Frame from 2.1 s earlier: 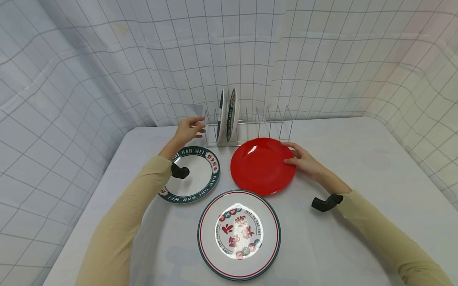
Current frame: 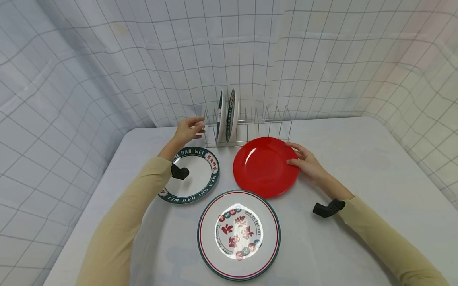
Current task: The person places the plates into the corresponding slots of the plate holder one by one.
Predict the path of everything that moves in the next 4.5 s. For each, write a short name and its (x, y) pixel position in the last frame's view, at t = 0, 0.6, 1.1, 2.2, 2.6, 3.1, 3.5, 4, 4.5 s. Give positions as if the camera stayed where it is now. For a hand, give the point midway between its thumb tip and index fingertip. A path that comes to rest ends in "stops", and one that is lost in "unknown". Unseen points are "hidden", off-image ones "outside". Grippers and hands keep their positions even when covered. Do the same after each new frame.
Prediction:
red plate: (266, 167) (273, 165) (281, 159) (282, 137) (277, 128) (271, 118) (267, 114) (262, 110) (260, 107)
right hand: (278, 151) (286, 149) (295, 142) (299, 118) (293, 109) (285, 98) (279, 93) (274, 89) (268, 84)

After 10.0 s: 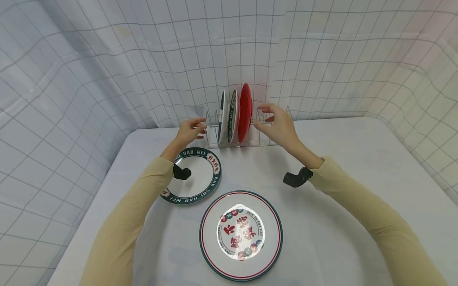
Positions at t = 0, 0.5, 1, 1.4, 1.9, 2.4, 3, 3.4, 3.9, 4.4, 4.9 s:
right hand: (249, 115) (256, 134) (259, 157) (258, 174) (255, 190) (253, 200) (250, 206) (251, 204) (253, 201) (251, 200) (250, 199)

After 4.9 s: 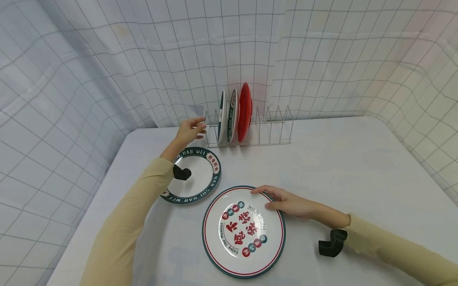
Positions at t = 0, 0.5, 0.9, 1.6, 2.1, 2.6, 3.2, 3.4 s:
white plate with red characters: (244, 231) (245, 231) (251, 221) (268, 190) (282, 166) (288, 144) (286, 123) (285, 119)
right hand: (249, 199) (250, 195) (257, 190) (281, 167) (296, 146) (304, 126) (300, 104) (299, 99)

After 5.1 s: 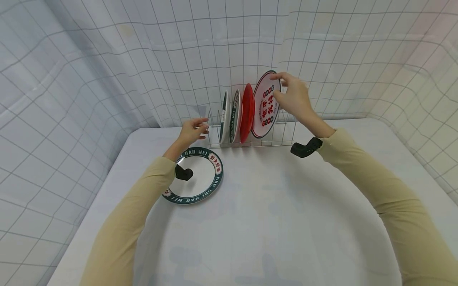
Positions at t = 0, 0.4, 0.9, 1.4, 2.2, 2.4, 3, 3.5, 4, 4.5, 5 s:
white plate with red characters: (266, 105) (263, 105) (261, 111) stops
right hand: (267, 84) (261, 83) (258, 88) (255, 86) (252, 89) (251, 89) (254, 91) (261, 95) (265, 114) (248, 141) (229, 155)

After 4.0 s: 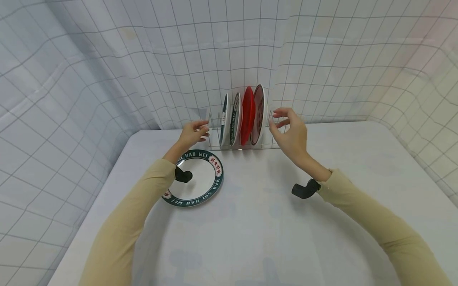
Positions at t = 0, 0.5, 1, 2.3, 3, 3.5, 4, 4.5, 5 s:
white plate with green lettered rim: (192, 179) (192, 179) (192, 179) (192, 178) (202, 179) (204, 179) (205, 179) (205, 180) (212, 181)
right hand: (265, 117) (248, 143) (229, 157) (210, 167) (220, 168) (221, 169) (220, 168) (221, 165) (226, 165)

